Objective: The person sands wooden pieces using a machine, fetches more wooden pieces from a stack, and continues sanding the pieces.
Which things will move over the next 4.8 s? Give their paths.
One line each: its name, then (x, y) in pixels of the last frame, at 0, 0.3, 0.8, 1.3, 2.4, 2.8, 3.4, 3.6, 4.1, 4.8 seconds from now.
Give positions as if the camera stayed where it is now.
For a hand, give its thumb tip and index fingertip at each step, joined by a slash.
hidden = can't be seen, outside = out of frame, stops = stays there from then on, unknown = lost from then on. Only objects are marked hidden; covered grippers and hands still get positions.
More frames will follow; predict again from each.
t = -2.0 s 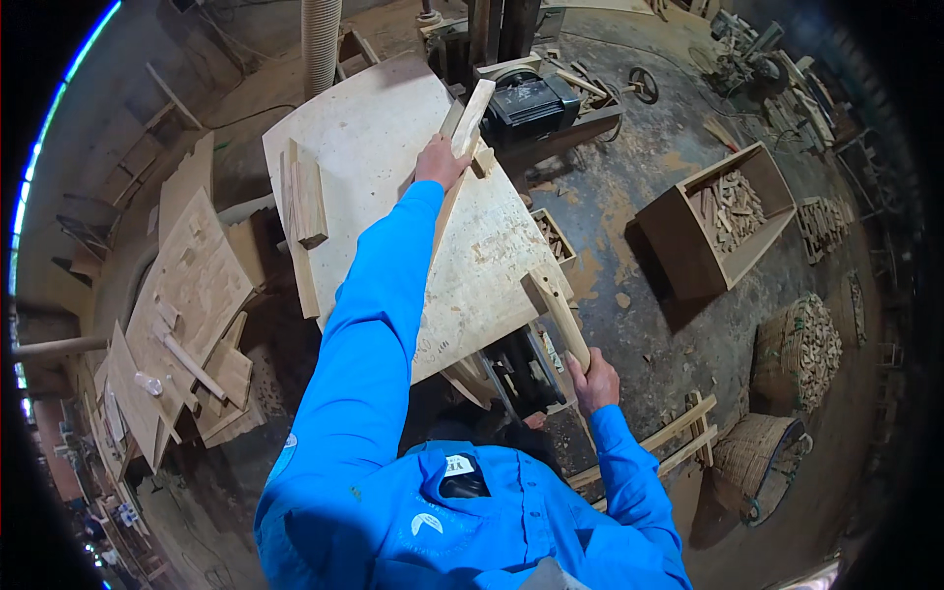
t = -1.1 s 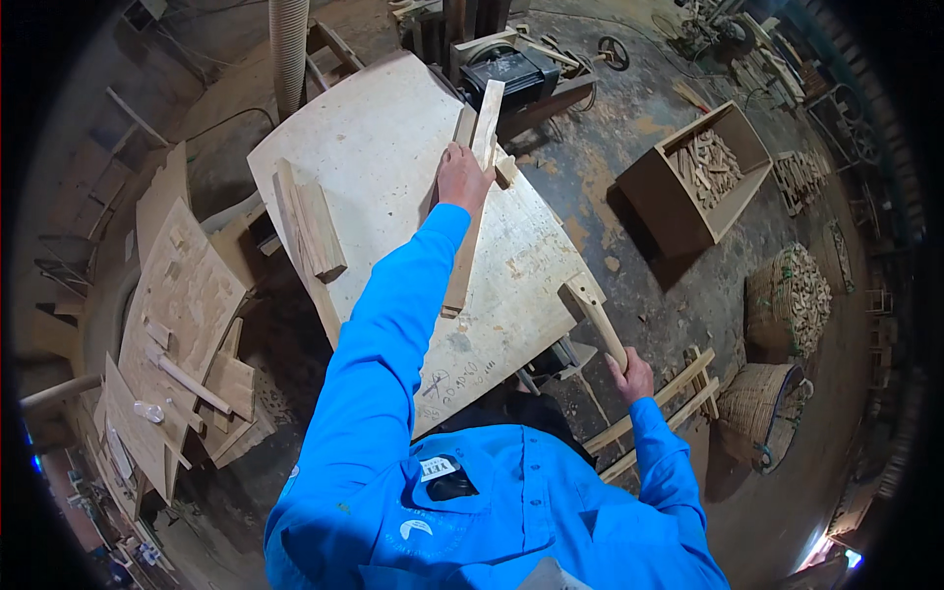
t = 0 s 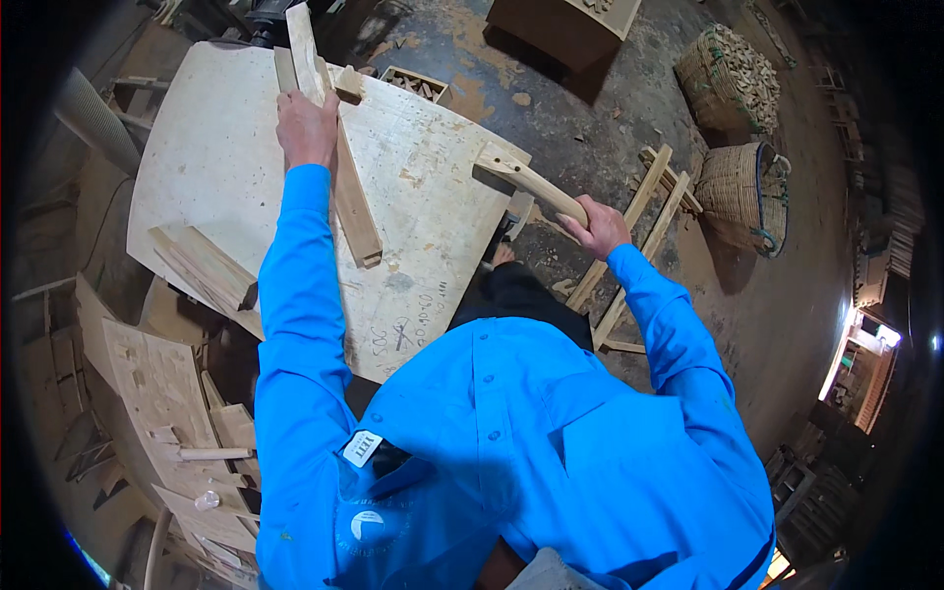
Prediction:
plywood sliding saw table with fence and handle: (325, 204) (312, 196) (303, 188) (301, 187) (297, 188) (303, 191) (302, 181) (301, 180) (302, 181) (316, 194)
short wooden piece with tapered end: (286, 81) (284, 78) (286, 73) (285, 73) (279, 79) (274, 71) (264, 70) (267, 64) (270, 59) (261, 68)
left hand: (332, 91)/(299, 97) (328, 94)/(289, 93) (335, 92)/(295, 89) (312, 91)/(289, 90) (286, 110)/(271, 112) (279, 93)/(272, 99) (268, 92)/(257, 97) (269, 84)/(257, 90) (271, 73)/(261, 80) (267, 81)/(257, 85)
right hand: (562, 218)/(573, 207) (560, 217)/(572, 206) (568, 220)/(580, 211) (570, 219)/(581, 209) (562, 220)/(574, 211) (554, 226)/(568, 217) (547, 228)/(555, 215) (545, 224)/(555, 212) stops

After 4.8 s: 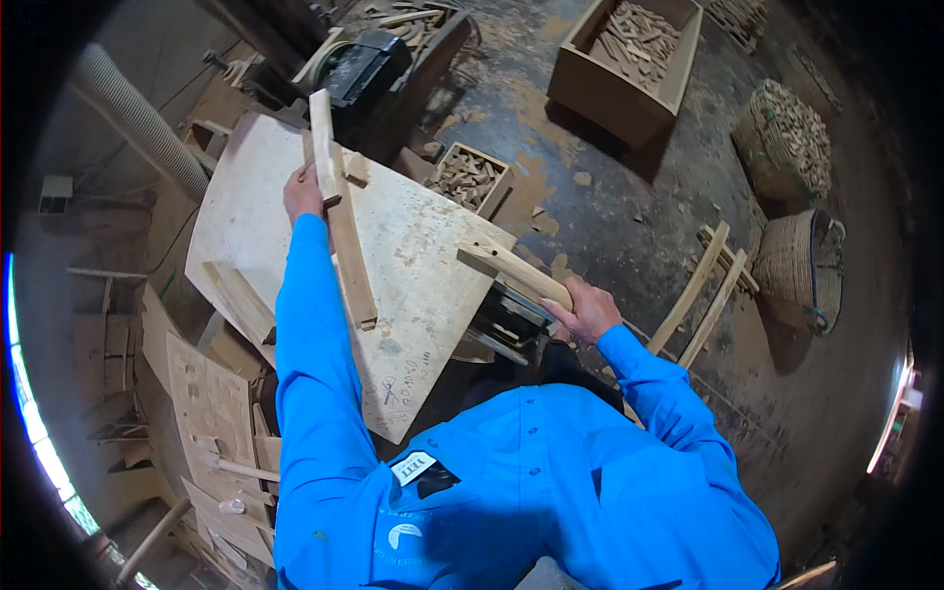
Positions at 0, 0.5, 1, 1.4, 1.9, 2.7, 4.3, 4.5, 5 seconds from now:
left hand: (313, 166)/(307, 167) (311, 181)/(306, 178) (310, 187)/(299, 185) (318, 174)/(314, 176) (319, 167)/(317, 171) (311, 152)/(308, 158) (311, 161)/(307, 161) (311, 166)/(306, 162) (318, 167)/(316, 174)

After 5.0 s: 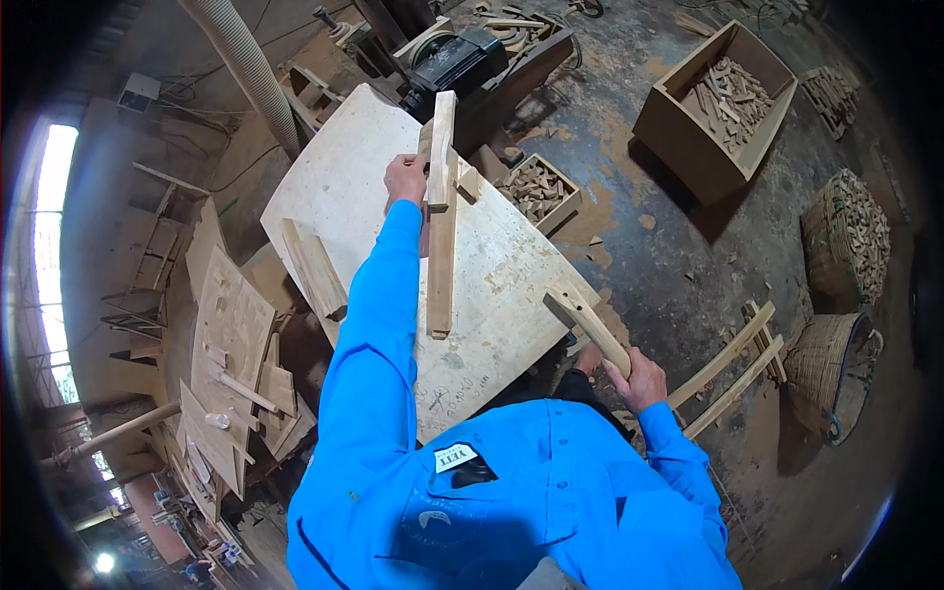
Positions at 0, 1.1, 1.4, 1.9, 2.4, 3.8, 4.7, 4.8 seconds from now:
short wooden piece with tapered end: (425, 145) (429, 128) (427, 126) (428, 128) (423, 131) (460, 236) (563, 292) (574, 274)
left hand: (422, 154)/(417, 158) (422, 138)/(419, 142) (420, 133)/(417, 136) (426, 130)/(422, 134) (417, 125)/(411, 129) (446, 234)/(452, 224) (463, 257)/(435, 246) (461, 255)/(424, 239)
right hand: (608, 365)/(625, 360) (603, 363)/(618, 354) (602, 359)/(618, 351) (607, 357)/(622, 352) (599, 354)/(616, 348) (615, 346)/(630, 324) (557, 299)/(554, 270) (559, 279)/(557, 244)

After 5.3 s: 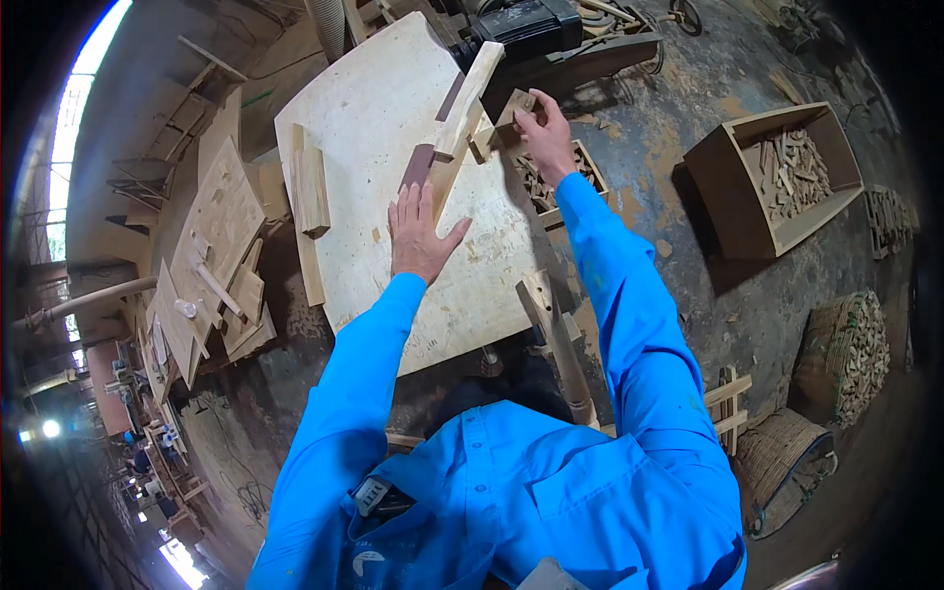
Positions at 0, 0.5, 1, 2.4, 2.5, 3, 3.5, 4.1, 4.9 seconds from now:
short wooden piece with tapered end: (515, 108) (484, 116) (486, 118) (477, 117) (477, 117) (486, 118) stops
right hand: (515, 112)/(528, 92) (489, 119)/(498, 103) (484, 125)/(502, 102) (507, 137)/(534, 109) (528, 179)/(557, 148) (562, 384)/(581, 373) (565, 365)/(581, 360) (566, 352)/(580, 347) (563, 353)/(579, 349)

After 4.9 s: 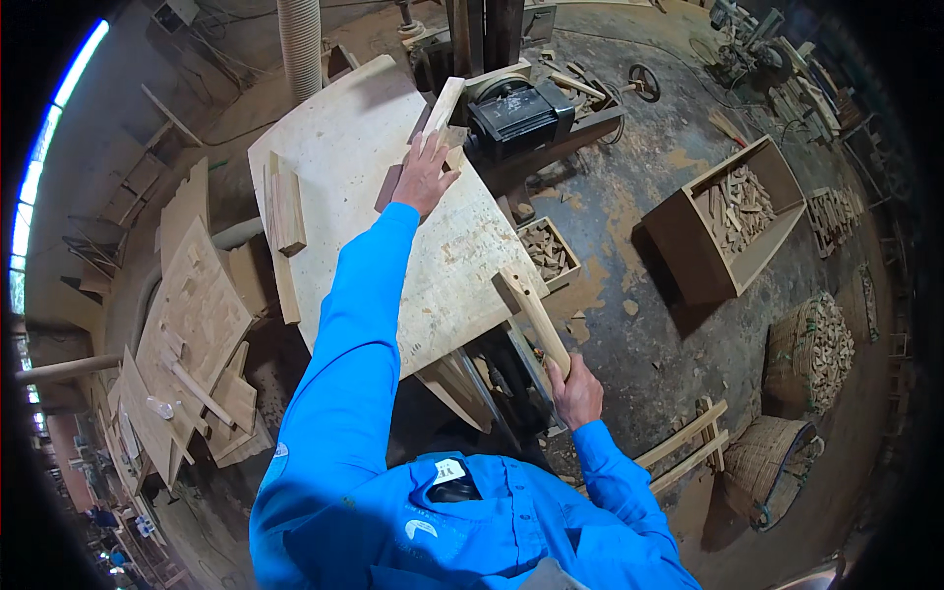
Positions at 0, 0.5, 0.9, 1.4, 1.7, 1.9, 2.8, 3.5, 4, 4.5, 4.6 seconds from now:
short wooden piece with tapered end: (456, 137) (455, 134) (455, 133) (455, 133) (453, 135) (453, 135) (458, 133) (460, 138) (482, 115) (545, 158) (554, 168)
right hand: (551, 361)/(566, 359) (553, 364)/(569, 364) (554, 365)/(570, 366) (552, 364)/(566, 365) (549, 360)/(564, 361) (551, 358)/(566, 359) (558, 365)/(574, 367) (495, 157)/(502, 156) (490, 124)/(494, 117) (563, 189)/(566, 171) (571, 200)/(575, 182)

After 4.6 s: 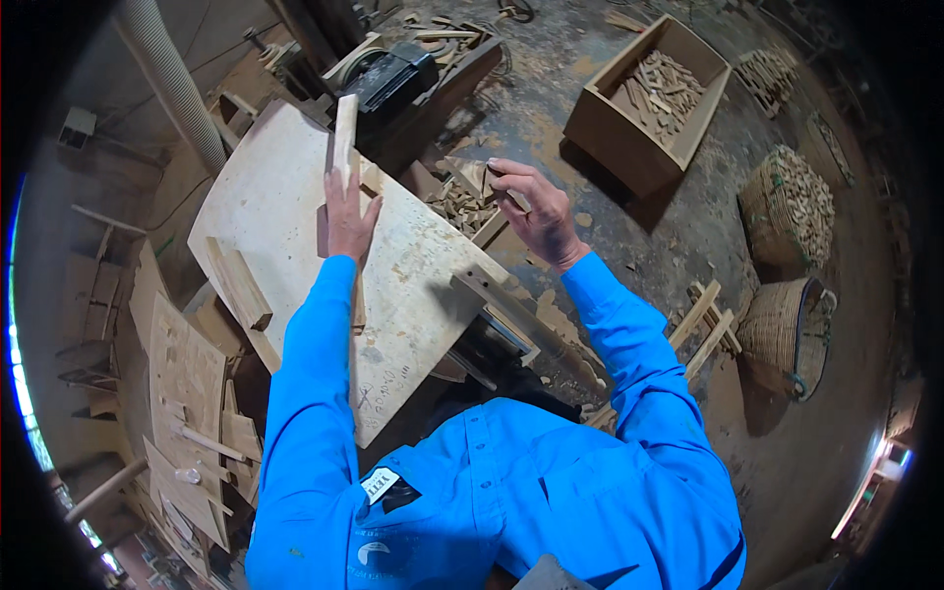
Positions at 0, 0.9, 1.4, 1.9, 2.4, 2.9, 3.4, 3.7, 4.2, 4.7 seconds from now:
short rectangular wooden slat: (248, 286) (248, 286) (248, 286) (260, 264) (278, 242) (321, 211) (314, 227) (283, 236) (302, 219) (343, 162)
left hand: (380, 198)/(357, 168) (390, 345)/(367, 323) (293, 325)/(268, 318) (301, 279)/(278, 266) (302, 258)/(283, 240) (332, 237)/(311, 225) (316, 251)/(304, 246) (272, 231)/(264, 214) (329, 226)/(299, 219) (354, 175)/(340, 166)
right hand: (500, 195)/(498, 181) (681, 164)/(671, 151) (522, 327)/(533, 290) (537, 318)/(548, 290) (540, 320)/(559, 312) (541, 324)/(565, 320) (541, 327)/(562, 323) stops

